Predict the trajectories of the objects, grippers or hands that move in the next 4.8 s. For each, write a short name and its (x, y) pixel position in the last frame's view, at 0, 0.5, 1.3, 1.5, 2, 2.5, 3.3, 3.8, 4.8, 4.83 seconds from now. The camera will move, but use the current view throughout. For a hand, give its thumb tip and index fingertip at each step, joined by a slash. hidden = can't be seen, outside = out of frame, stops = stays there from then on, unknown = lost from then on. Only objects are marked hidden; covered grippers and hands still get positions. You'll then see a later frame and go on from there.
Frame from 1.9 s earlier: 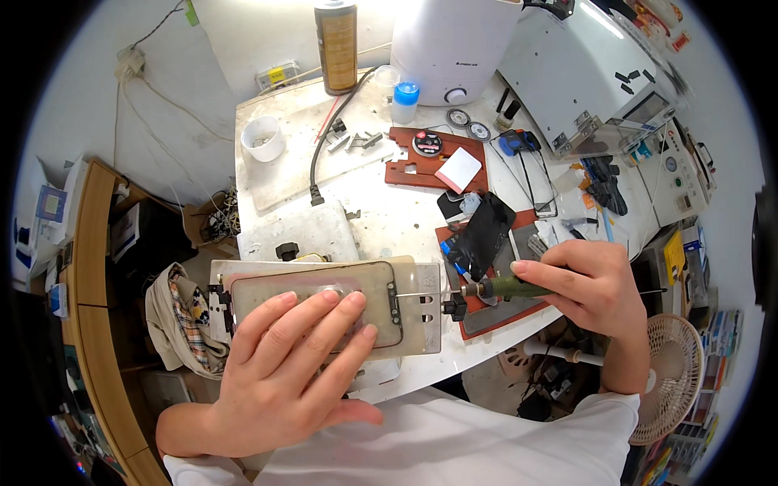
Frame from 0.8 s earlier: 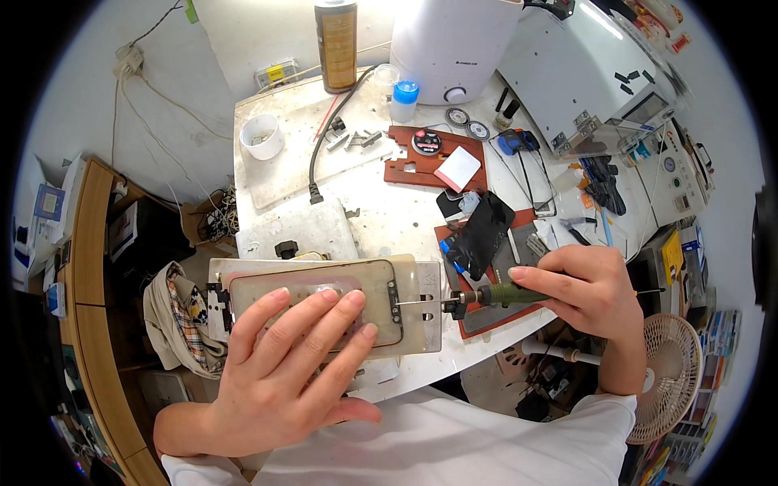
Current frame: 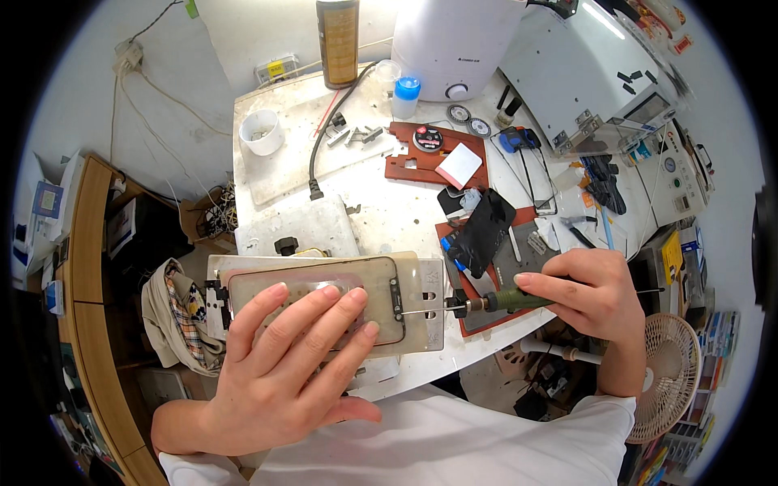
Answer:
green rotary tool: (511, 299) (511, 300) (478, 307) (410, 307) (392, 300) (395, 305) (397, 296) (395, 304) (555, 240) (554, 239)
left hand: (385, 419)/(355, 332) (386, 419)/(356, 331) (391, 407)/(350, 334) (374, 412)/(334, 341) (363, 418)/(328, 346) (363, 410)/(331, 339) (365, 409)/(334, 338) (361, 403)/(332, 338) (193, 362)/(188, 349) (199, 360)/(189, 347)
right hand: (552, 300)/(525, 279) (553, 300)/(526, 281) (469, 329)/(466, 299) (442, 321)/(430, 298) (433, 321)/(424, 293) (437, 325)/(435, 293) (438, 314)/(426, 287) (436, 321)/(436, 294) (552, 252)/(562, 236) (551, 252)/(561, 236)

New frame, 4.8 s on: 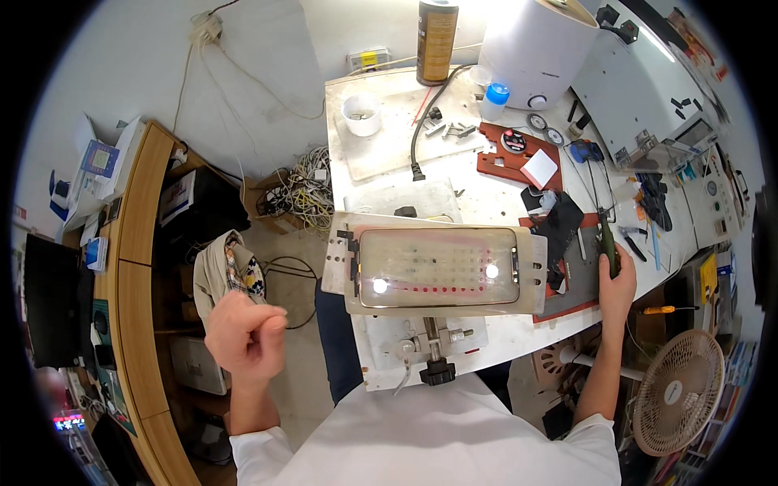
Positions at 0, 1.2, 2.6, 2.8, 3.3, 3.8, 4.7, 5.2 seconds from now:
phone screen glass with black border: (438, 267) (428, 261) (431, 315) (467, 370) (463, 423) (456, 429) (445, 412) (448, 419)
left hand: (291, 319)/(278, 306) (376, 316)/(397, 204) (374, 335)/(390, 288) (399, 370)/(427, 341) (407, 413)/(418, 411) (398, 429)/(417, 415) (377, 418)/(381, 419) (382, 430)/(383, 426)
right hand: (606, 257)/(615, 243) (464, 305)/(446, 210) (441, 378)/(481, 275) (463, 394)/(457, 353) (458, 434)/(454, 408) (458, 439)/(467, 379) (468, 430)/(460, 391) (470, 437)/(462, 403)

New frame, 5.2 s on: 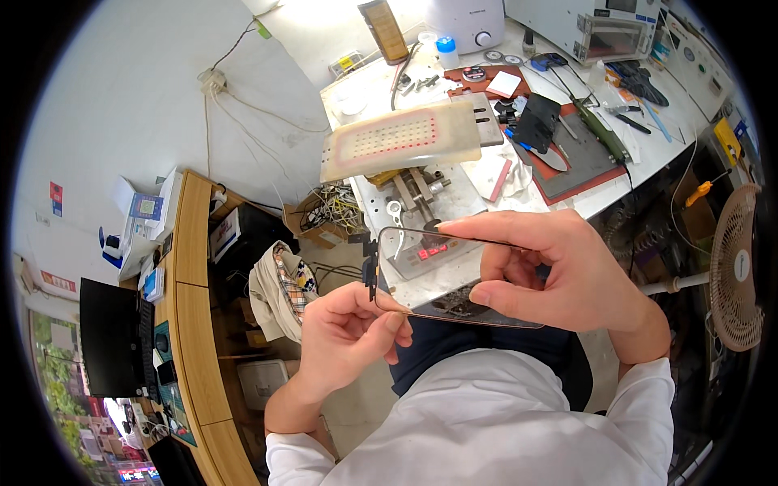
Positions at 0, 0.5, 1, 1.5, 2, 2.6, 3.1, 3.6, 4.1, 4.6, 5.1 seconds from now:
phone screen glass with black border: (455, 277) (455, 278) (456, 265) (450, 263) (451, 254) (453, 265) (454, 261) (469, 256) (464, 263) (460, 276) (459, 269)
left hand: (396, 315)/(397, 312) (399, 317)/(399, 313) (401, 308)/(399, 297) (396, 299)/(394, 278) (391, 284)/(403, 268) (395, 278)/(398, 277) (397, 278)/(388, 280) (410, 312)/(412, 318) (400, 275)/(406, 268) (404, 274)/(401, 268) (393, 269)/(384, 272)
right hand: (485, 294)/(445, 228) (488, 291)/(448, 230) (487, 286)/(457, 216) (474, 292)/(464, 235) (474, 286)/(477, 232) (468, 291)/(473, 251) (470, 291)/(481, 242) (489, 283)/(489, 232) (480, 291)/(490, 247) (471, 294)/(480, 267) (476, 297)/(484, 254)

